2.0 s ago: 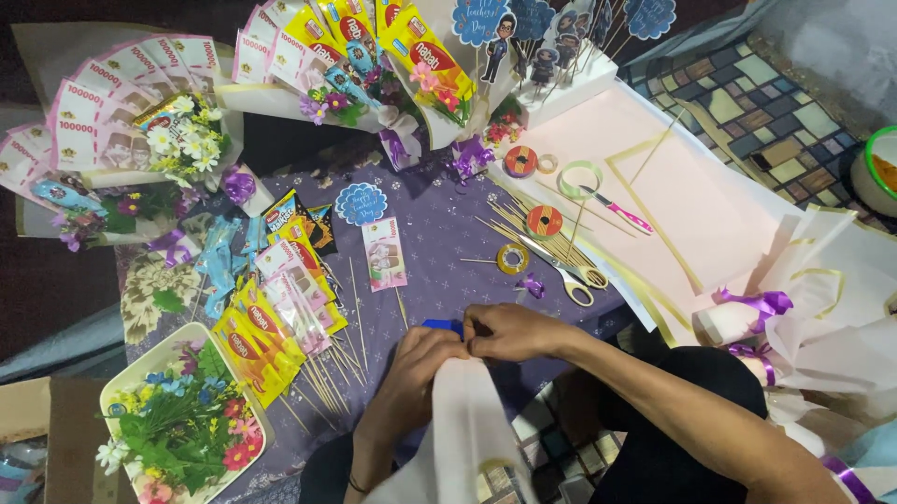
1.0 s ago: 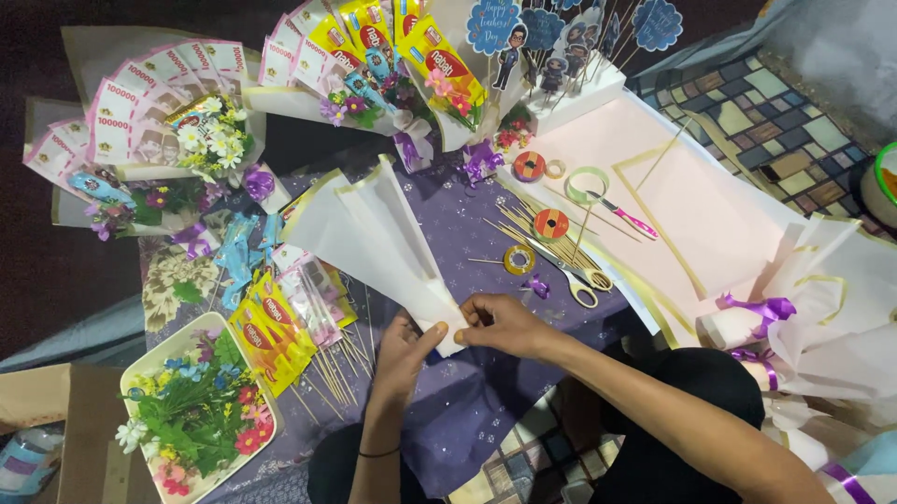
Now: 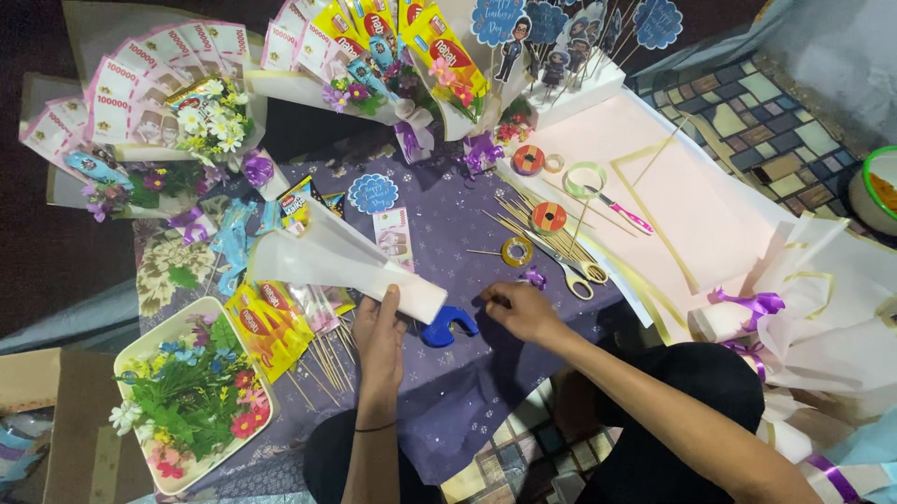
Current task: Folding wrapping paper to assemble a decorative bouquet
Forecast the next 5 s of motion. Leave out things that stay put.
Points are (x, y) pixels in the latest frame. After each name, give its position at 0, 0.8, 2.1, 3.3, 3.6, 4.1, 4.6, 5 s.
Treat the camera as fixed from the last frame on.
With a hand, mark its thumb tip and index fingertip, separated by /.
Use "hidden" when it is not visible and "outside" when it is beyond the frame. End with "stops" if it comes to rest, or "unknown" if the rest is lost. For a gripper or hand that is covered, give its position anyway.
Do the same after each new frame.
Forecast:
white gold-edged paper cone: (341, 263) (368, 258) (359, 260) (341, 278) (352, 287) (364, 282) (362, 284) (360, 291)
left hand: (394, 288)/(386, 282) (421, 307)/(414, 291) (432, 313)/(410, 291) (419, 292)/(389, 282) (428, 291)/(387, 286) (438, 287)/(398, 279) stops
right hand: (490, 307)/(485, 301) (458, 320)/(461, 300) (462, 324)/(461, 299) (474, 313)/(473, 310) (470, 343)/(458, 332) (469, 338)/(464, 338) stops

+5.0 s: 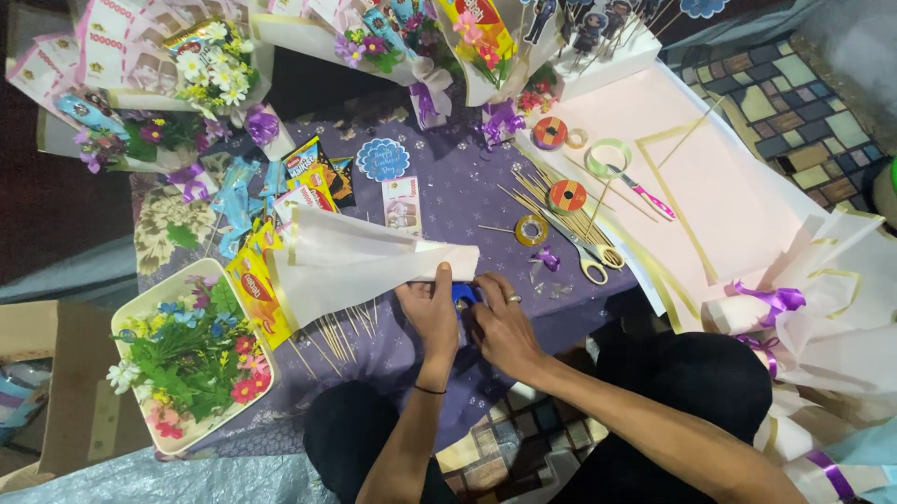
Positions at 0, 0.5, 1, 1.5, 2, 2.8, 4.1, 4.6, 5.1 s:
left hand: (448, 262)/(407, 257) (451, 259)/(411, 255) (452, 262)/(411, 257) (452, 262)/(410, 254) (455, 267)/(412, 254) (453, 268)/(422, 255) (461, 278)/(443, 249) (450, 271)/(433, 250) (444, 267)/(420, 252)
right hand: (476, 323)/(478, 317) (495, 329)/(491, 326) (491, 320)/(493, 287) (492, 312)/(485, 302) (487, 307)/(487, 304) (471, 263)/(466, 253) (454, 265)/(424, 255) (452, 261)/(428, 257) (471, 270)/(496, 218)

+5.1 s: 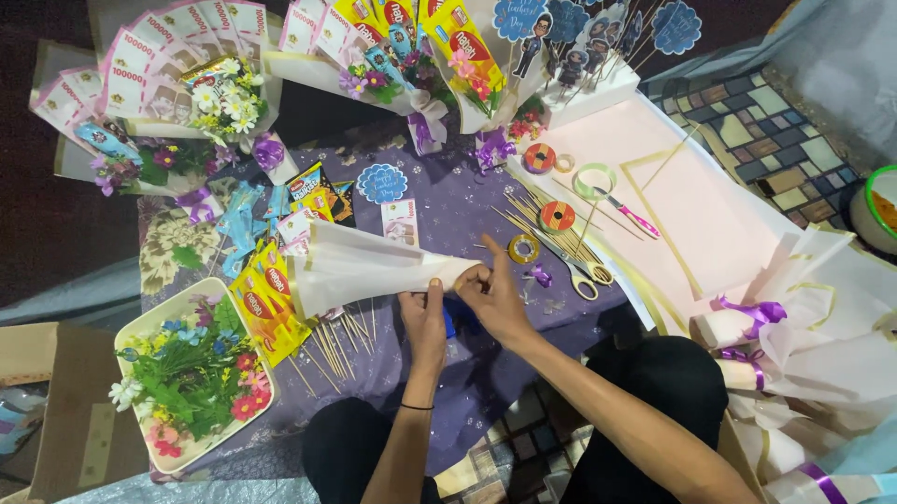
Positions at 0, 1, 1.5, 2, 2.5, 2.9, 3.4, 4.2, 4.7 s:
white gold-edged paper cone: (376, 267) (384, 275) (384, 280) (373, 264) (362, 242) (406, 213) (454, 197) (434, 200) (417, 204)
left hand: (439, 284)/(417, 271) (450, 293)/(425, 273) (450, 295)/(422, 273) (435, 290)/(401, 274) (439, 285)/(410, 264) (482, 286)/(461, 268) (511, 284)/(495, 267) (475, 278)/(467, 264) (461, 282)/(451, 266)
right hand: (465, 287)/(488, 237) (456, 281)/(485, 243) (453, 286)/(487, 251) (444, 290)/(484, 260) (438, 299)/(456, 288) (478, 299)/(491, 282) (501, 302)/(511, 287) unknown

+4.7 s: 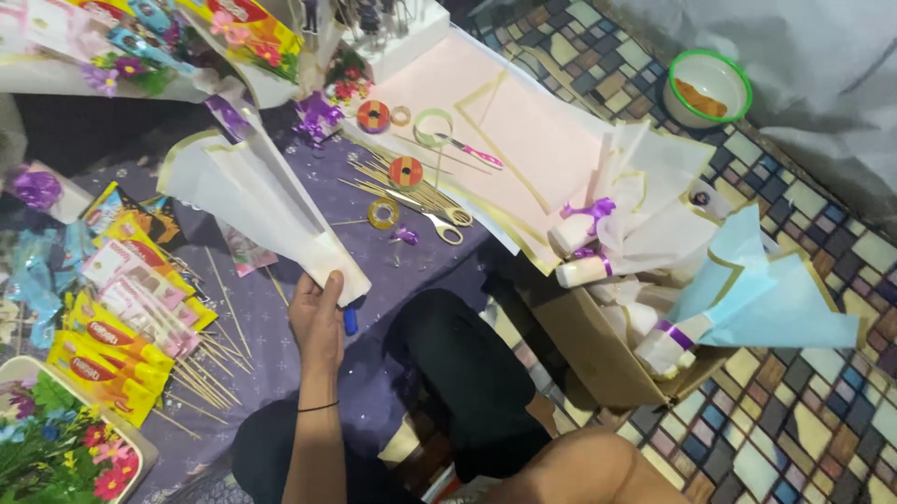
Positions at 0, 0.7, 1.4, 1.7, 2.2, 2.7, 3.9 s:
white gold-edged paper cone: (259, 203) (226, 209) (226, 206) (227, 207) (222, 208) (222, 207) (231, 197)
translucent gold-edged paper sheet: (533, 143) (542, 139) (527, 138) (494, 170) (516, 146) (543, 120) (543, 120)
white bouquet wrap with purple ribbon: (652, 248) (652, 248) (652, 248) (652, 248) (652, 248) (652, 248) (671, 237)
left hand: (336, 274)/(323, 260) (313, 275)/(295, 262) (308, 273)/(292, 261) (308, 275)/(291, 262) (307, 275)/(292, 263) (308, 275)/(294, 262) (320, 268)/(299, 254)

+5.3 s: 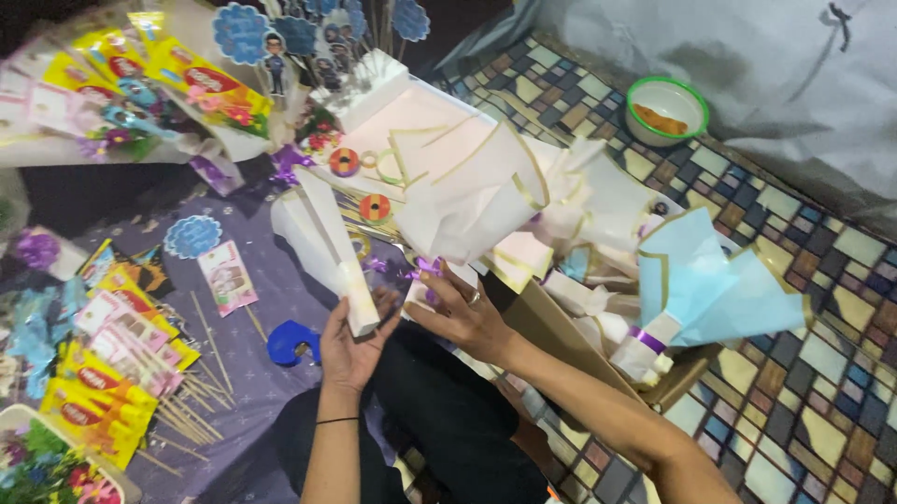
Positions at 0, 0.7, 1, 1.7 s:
white gold-edged paper cone: (325, 245) (316, 255) (305, 253) (225, 292)
white bouquet wrap with purple ribbon: (465, 217) (408, 205) (395, 202) (297, 217)
white bouquet wrap with purple bow: (589, 189) (589, 189) (589, 189) (564, 207)
left hand: (344, 298)/(368, 290) (371, 308)/(377, 290) (380, 303)/(375, 285) (309, 313)/(309, 293)
right hand: (433, 292)/(408, 301) (429, 298)/(406, 282) (442, 304)/(418, 283) (515, 224)/(503, 237)

